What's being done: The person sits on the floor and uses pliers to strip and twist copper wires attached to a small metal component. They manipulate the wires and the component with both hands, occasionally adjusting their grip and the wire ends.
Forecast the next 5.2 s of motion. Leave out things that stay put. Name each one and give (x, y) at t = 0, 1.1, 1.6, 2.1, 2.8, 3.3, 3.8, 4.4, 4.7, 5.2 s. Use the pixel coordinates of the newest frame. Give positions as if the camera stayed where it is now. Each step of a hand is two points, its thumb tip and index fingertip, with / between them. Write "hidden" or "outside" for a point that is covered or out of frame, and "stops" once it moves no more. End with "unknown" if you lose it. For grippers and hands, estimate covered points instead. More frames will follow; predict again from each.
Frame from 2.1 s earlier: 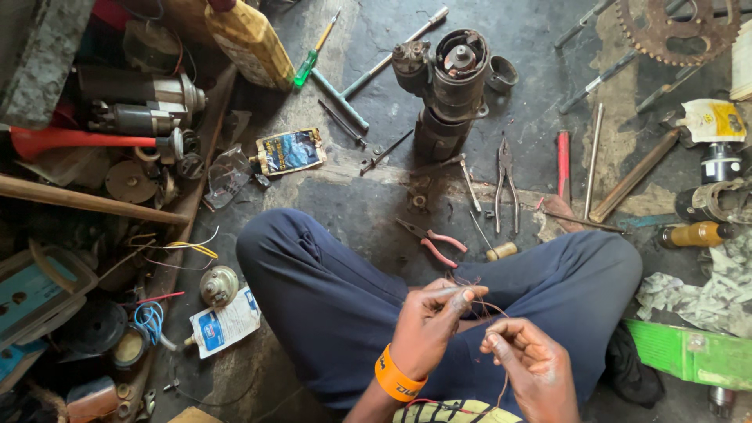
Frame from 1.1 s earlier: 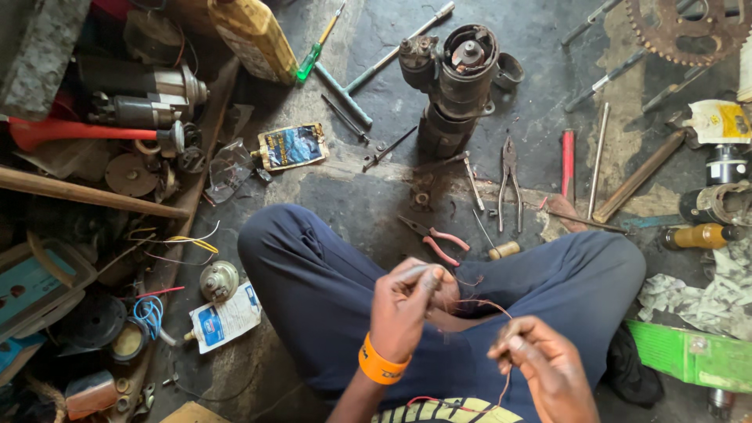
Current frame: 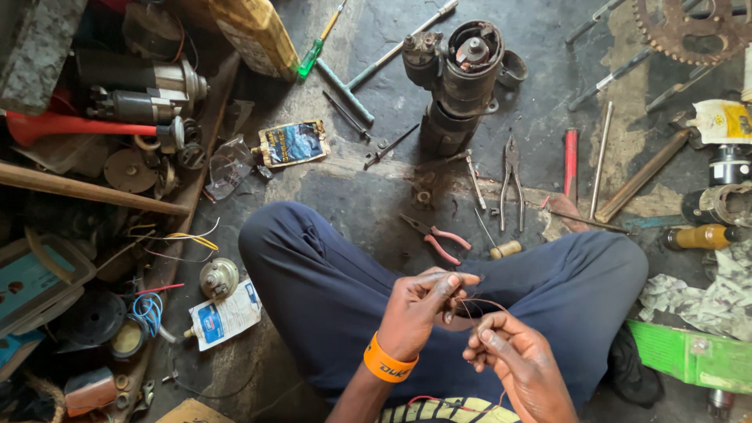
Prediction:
thin copper wire: (503, 315) (512, 320) (513, 323) (509, 321) (522, 333) (529, 338) (537, 335) (528, 332) (528, 333) (527, 326)
left hand: (453, 279)/(474, 281) (480, 314)/(485, 314) (464, 296)/(453, 304) (494, 378)/(492, 345) (462, 405)/(461, 402) (468, 378)/(469, 379) (469, 364)/(464, 372) (463, 326)/(467, 335) (494, 319)/(500, 323) (468, 296)/(478, 299)
right hand: (488, 332)/(480, 333) (491, 339)/(477, 330) (488, 349)/(478, 341) (495, 361)/(488, 363) (550, 365)/(549, 353) (538, 393)/(522, 377) (517, 380)/(507, 367) (561, 340)/(546, 335) (533, 351)/(522, 351) (541, 342)/(529, 342)

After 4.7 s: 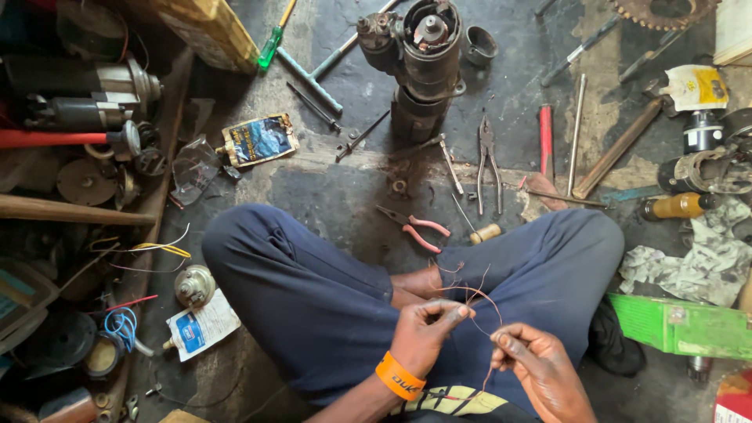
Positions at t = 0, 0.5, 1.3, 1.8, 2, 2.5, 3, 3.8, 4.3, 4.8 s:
left hand: (464, 310)/(470, 313) (438, 289)/(448, 291) (469, 304)/(478, 307) (467, 305)/(474, 303) (457, 296)/(467, 296) (460, 298)/(470, 302) (475, 318)/(479, 313) (517, 388)/(525, 354) (456, 364)/(453, 365) (472, 322)/(484, 318)
right hand: (507, 339)/(496, 340) (514, 330)/(502, 330) (482, 334)/(473, 334) (473, 346)/(469, 347) (490, 344)/(486, 342) (572, 318)/(571, 310) (495, 346)/(481, 330) (493, 345)/(486, 336) (484, 361)/(482, 353) (489, 343)/(480, 340)

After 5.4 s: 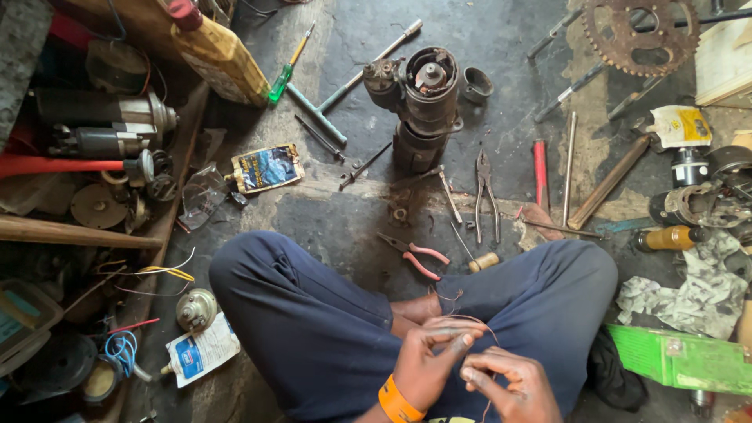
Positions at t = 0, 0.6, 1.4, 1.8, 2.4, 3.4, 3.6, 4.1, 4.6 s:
left hand: (470, 341)/(479, 338) (477, 349)/(479, 347) (459, 322)/(470, 319) (448, 375)/(444, 371) (475, 380)/(473, 381) (414, 302)/(416, 305) (471, 378)/(493, 357) (470, 378)/(473, 387) (470, 367)/(469, 372)
right hand: (470, 376)/(467, 369) (475, 383)/(469, 377) (466, 389)/(459, 388) (503, 374)/(495, 369) (513, 359)/(506, 351) (514, 364)/(505, 360) (507, 373)/(495, 371) (501, 369)/(495, 365) (501, 361)/(496, 357)

